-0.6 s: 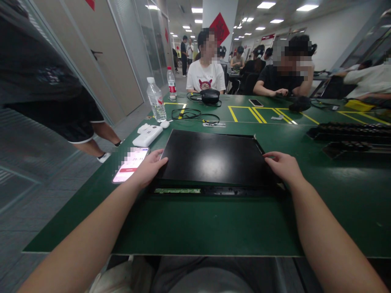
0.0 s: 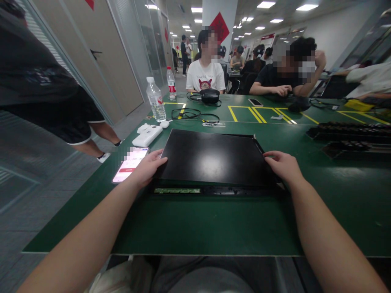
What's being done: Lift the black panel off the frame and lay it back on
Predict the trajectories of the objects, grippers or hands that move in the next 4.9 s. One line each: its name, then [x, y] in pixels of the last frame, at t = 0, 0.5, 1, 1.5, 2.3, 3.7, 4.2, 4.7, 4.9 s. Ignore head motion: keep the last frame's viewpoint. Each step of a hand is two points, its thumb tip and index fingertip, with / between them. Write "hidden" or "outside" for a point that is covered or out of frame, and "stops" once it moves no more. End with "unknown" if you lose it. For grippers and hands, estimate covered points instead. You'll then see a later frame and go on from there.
left hand: [170, 160]/[171, 149] [169, 159]/[171, 149] [169, 160]/[170, 149] [169, 160]/[170, 149] [169, 160]/[170, 148] [170, 164]/[167, 156] stops

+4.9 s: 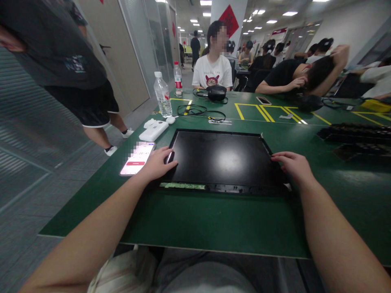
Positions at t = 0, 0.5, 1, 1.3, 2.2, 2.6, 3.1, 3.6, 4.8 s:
left hand: [178, 161]/[174, 151] [177, 178]/[180, 163] [176, 181]/[182, 165] [175, 180]/[182, 165] [175, 180]/[180, 164] stops
right hand: [274, 158]/[271, 157] [273, 159]/[271, 157] [273, 159]/[272, 158] [273, 159]/[271, 158] [273, 158]/[271, 158] [272, 158]/[271, 158] [268, 186]/[263, 155] [267, 187]/[262, 157] [271, 188]/[262, 157]

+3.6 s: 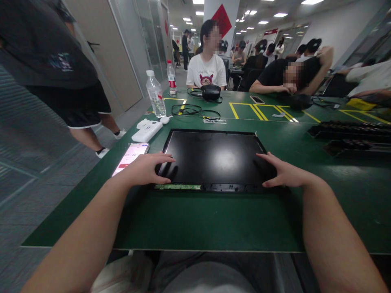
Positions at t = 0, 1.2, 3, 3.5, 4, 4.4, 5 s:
left hand: [170, 182]/[175, 162] [170, 181]/[175, 163] [164, 160]/[162, 154] [160, 159]/[163, 158] [161, 159]/[165, 159] [161, 159]/[164, 158] [160, 149]/[161, 146]

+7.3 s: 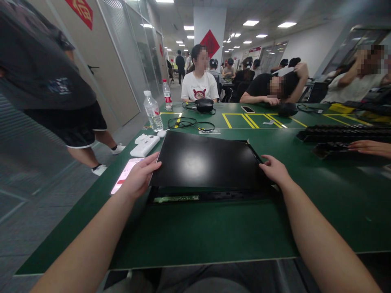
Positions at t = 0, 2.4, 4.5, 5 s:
thin black panel: [209, 160] [283, 148] hidden [211, 157]
left hand: [165, 164]/[166, 154] [174, 178]/[175, 170] [167, 164]/[167, 158] [143, 152]/[149, 150]
right hand: [260, 164]/[260, 157] [300, 154]/[306, 154] unknown

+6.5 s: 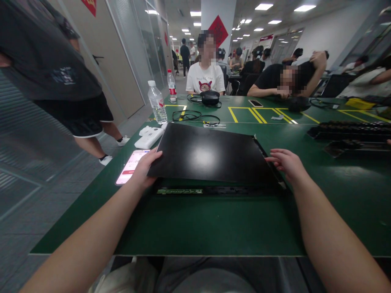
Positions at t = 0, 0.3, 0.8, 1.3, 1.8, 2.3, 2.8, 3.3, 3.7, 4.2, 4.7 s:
left hand: [164, 152]/[164, 149] [167, 154]/[168, 151] [172, 155]/[174, 150] [170, 154]/[172, 148] [173, 159]/[173, 149] stops
right hand: [269, 155]/[271, 152] [269, 155]/[271, 153] [270, 156]/[269, 154] [269, 159]/[267, 157] [269, 159]/[267, 157] stops

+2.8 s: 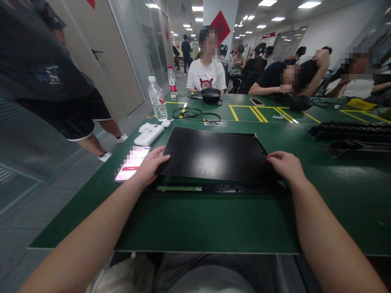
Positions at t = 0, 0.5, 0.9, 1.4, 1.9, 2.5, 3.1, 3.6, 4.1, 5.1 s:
left hand: [173, 157]/[173, 147] [173, 158]/[173, 147] [173, 158]/[173, 146] [173, 158]/[173, 146] [172, 156]/[172, 147] [172, 162]/[170, 155] [173, 164]/[170, 158] [173, 164]/[170, 158] [174, 165]/[170, 158] [177, 175]/[174, 158]

